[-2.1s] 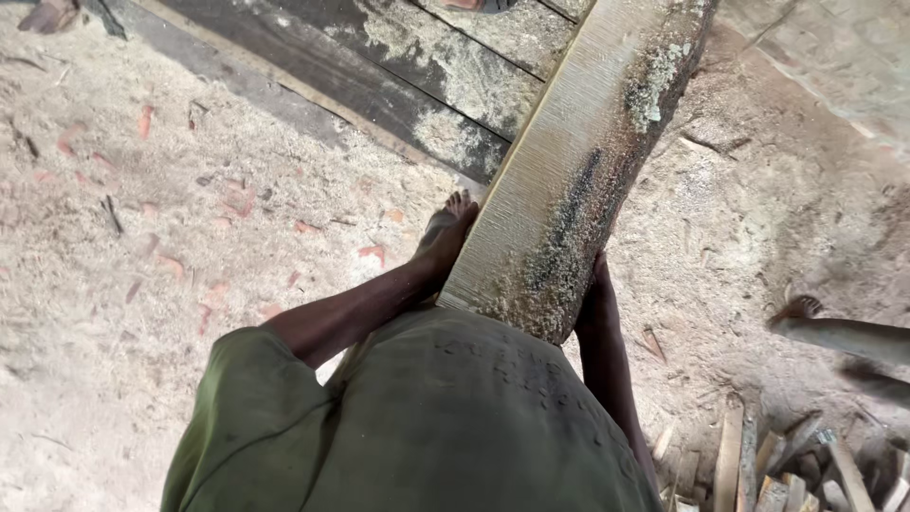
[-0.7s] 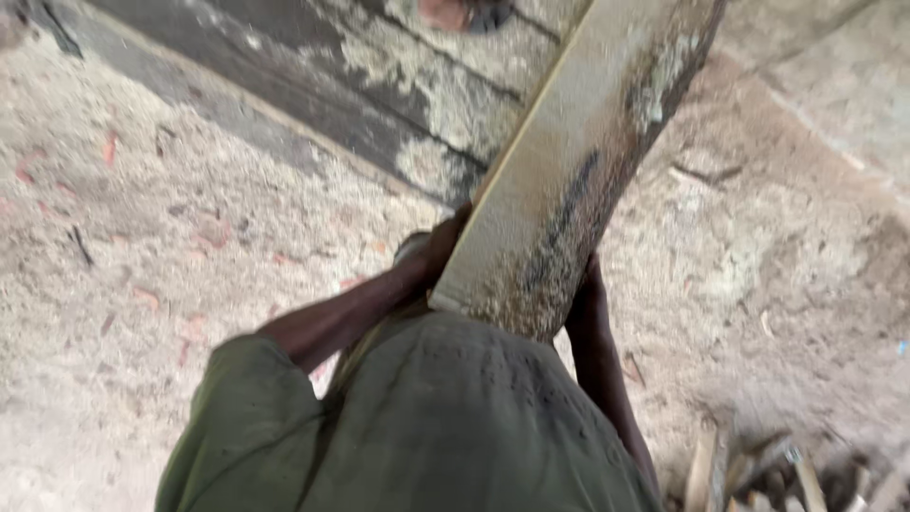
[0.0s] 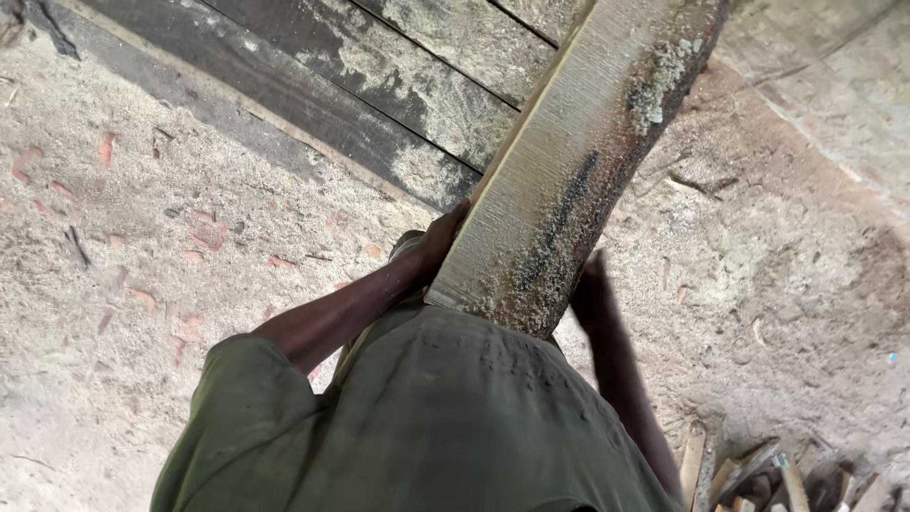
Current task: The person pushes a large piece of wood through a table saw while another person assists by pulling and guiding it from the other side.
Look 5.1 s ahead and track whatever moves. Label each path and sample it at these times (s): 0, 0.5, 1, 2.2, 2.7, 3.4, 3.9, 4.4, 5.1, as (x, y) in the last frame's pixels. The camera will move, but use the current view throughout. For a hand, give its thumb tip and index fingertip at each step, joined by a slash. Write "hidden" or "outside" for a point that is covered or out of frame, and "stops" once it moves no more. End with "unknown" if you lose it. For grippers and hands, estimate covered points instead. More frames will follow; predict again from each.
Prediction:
large wooden slab with bark edge: (572, 164) (568, 160) (572, 155) (576, 150) (578, 148) (578, 149) (580, 153) (585, 147) (588, 160)
left hand: (463, 203)/(478, 222) (462, 199)/(482, 216) (466, 195)/(473, 202) (470, 190)/(489, 209) (470, 189)/(490, 216) (467, 188)/(491, 218) (466, 187)/(486, 210) (468, 190)/(483, 199) (467, 193)/(474, 188)
right hand: (630, 246)/(610, 227) (534, 59)/outside (562, 44)/outside (572, 40)/outside (575, 35)/outside (574, 28)/outside (588, 45)/outside (611, 218)/(645, 188) (615, 230)/(655, 195)

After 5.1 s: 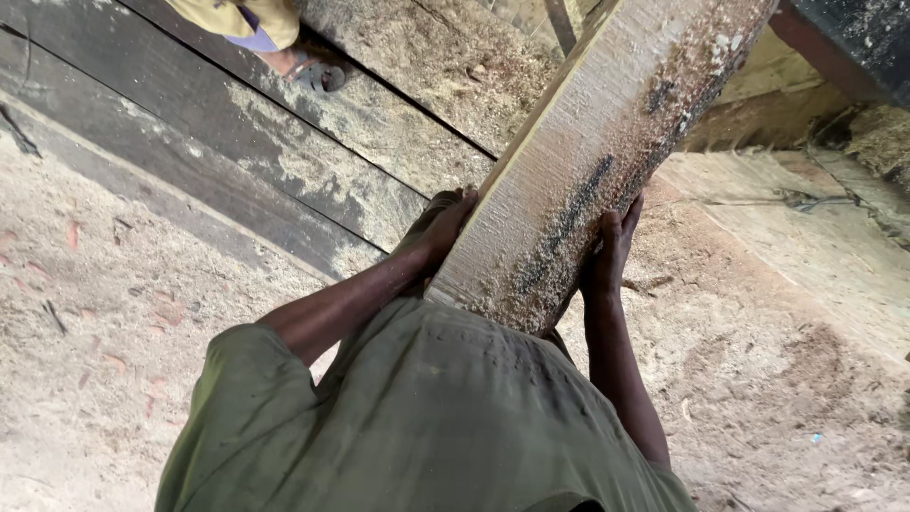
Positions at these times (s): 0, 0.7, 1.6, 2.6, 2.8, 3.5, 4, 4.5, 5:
large wooden slab with bark edge: (583, 159) (586, 187) (590, 200) (603, 220) (606, 228) (614, 260) (622, 203) (675, 94) (748, 2)
left hand: (472, 192)/(475, 193) (475, 203)/(490, 223) (476, 203)/(487, 237) (481, 211)/(498, 231) (483, 208)/(493, 228) (523, 261)/(505, 207) (522, 156)/(496, 104) outside outside
right hand: (612, 215)/(642, 192) (614, 231)/(648, 204) (622, 240)/(654, 206) (617, 258)/(662, 220) (589, 293)/(648, 247) (586, 296)/(653, 251) (615, 238)/(679, 201) (671, 171)/(709, 138) (740, 94)/(777, 61)

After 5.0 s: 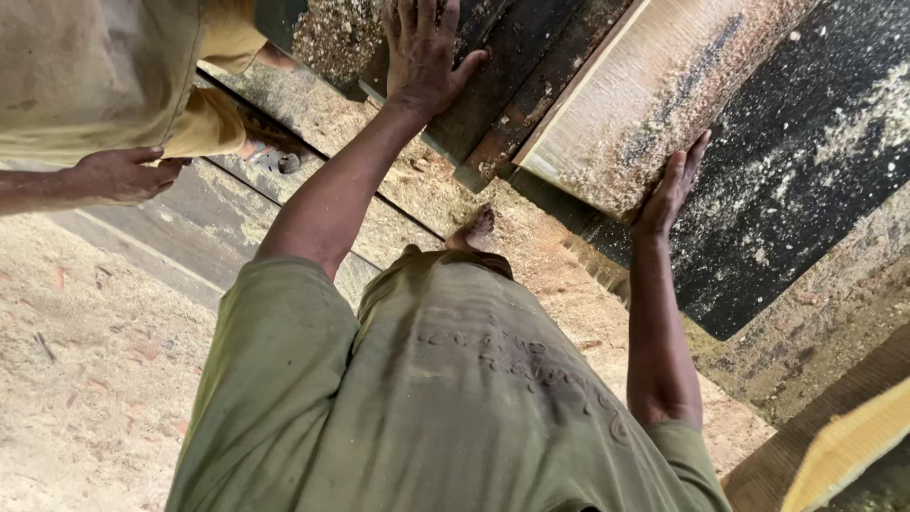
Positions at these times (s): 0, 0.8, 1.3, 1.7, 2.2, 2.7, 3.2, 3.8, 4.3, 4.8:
large wooden slab with bark edge: (671, 92) (709, 40) (734, 23) outside outside outside outside outside (787, 167) (637, 280)
left hand: (483, 53)/outside (483, 56)/outside (478, 58)/outside (473, 59)/outside (472, 61)/outside (489, 69)/(465, 2) (497, 76)/(475, 12) (487, 88)/(464, 24) (509, 62)/outside (553, 218)/(551, 251)
right hand: (683, 155)/(710, 131) (756, 100)/(775, 71) (861, 92)/(833, 18) outside outside (606, 143)/(639, 102) (762, 275)/(812, 278) (896, 66)/outside (765, 195)/(798, 185) (594, 319)/(628, 301)

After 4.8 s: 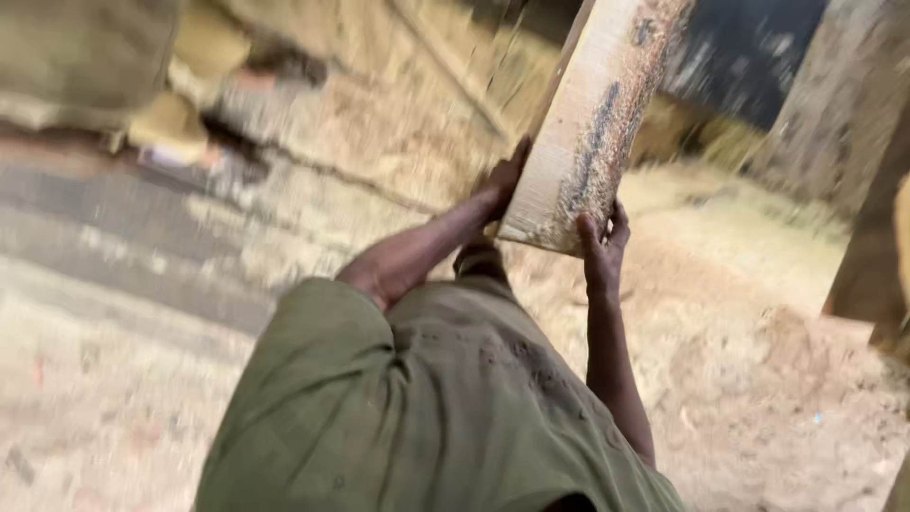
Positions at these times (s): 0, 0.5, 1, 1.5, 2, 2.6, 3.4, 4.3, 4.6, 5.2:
large wooden slab with bark edge: (597, 121) (529, 149) (524, 100) (500, 106) (501, 108) (499, 108) stops
left hand: (525, 136)/(532, 175) (475, 214)/(474, 214) (464, 214)/(476, 230) (442, 226)/(439, 235) (443, 204)/(460, 230) (437, 205)/(451, 228) (433, 204)/(447, 220) (435, 204)/(454, 234) stops
right hand: (583, 215)/(615, 198) (560, 228)/(550, 219) (547, 231)/(541, 216) (535, 226)/(528, 212) (540, 222)/(525, 216) (531, 225)/(530, 218) (528, 226)/(539, 224) (479, 75)/(521, 26) (485, 74)/(522, 19) (487, 72)/(526, 18)

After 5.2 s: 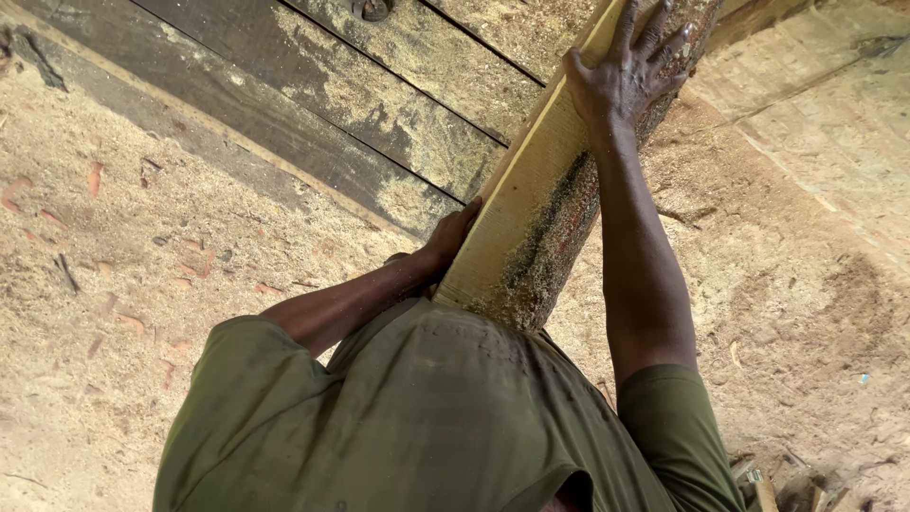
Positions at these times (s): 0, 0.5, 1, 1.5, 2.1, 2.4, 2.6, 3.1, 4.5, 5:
large wooden slab with bark edge: (566, 164) (570, 167) (569, 166) (568, 170) (570, 168) (572, 169) (573, 168) (577, 169) (586, 175) (590, 179)
left hand: (475, 200)/(487, 233) (479, 198)/(490, 227) (481, 196)/(492, 228) (481, 197)/(492, 238) (480, 198)/(495, 223) (480, 198)/(493, 219) (479, 201)/(490, 217) (483, 197)/(486, 219) (487, 198)/(499, 214) (491, 199)/(483, 238)
right hand: (572, 54)/outside (579, 54)/outside (581, 51)/outside (580, 52)/outside (580, 50)/outside (582, 48)/outside (585, 48)/outside (593, 47)/outside (606, 50)/outside (618, 48)/outside

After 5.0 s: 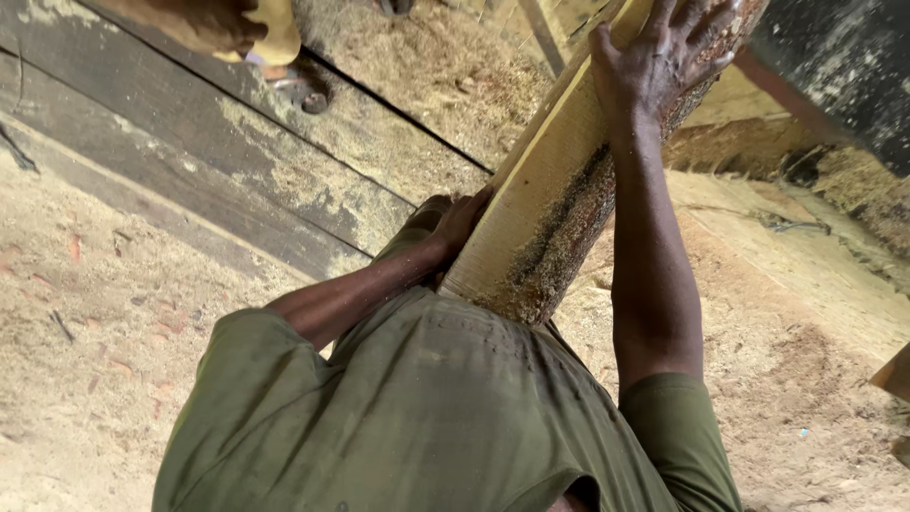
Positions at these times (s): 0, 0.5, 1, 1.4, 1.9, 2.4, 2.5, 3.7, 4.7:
large wooden slab with bark edge: (583, 159) (585, 161) (601, 156) (604, 169) (602, 170) (606, 181) (608, 177) (642, 71) outside
left hand: (486, 187)/(479, 228) (486, 191)/(489, 230) (485, 192)/(487, 217) (488, 212)/(489, 221) (488, 201)/(489, 222) (489, 204)/(491, 205) (495, 215)/(495, 194) (454, 56)/outside outside
right hand: (603, 32)/outside (601, 31)/outside (608, 182)/(688, 147) (606, 203)/(667, 174) (611, 205)/(677, 177) (603, 242)/(668, 201) (593, 256)/(659, 213) (630, 172)/(687, 136) (776, 42)/(798, 9)

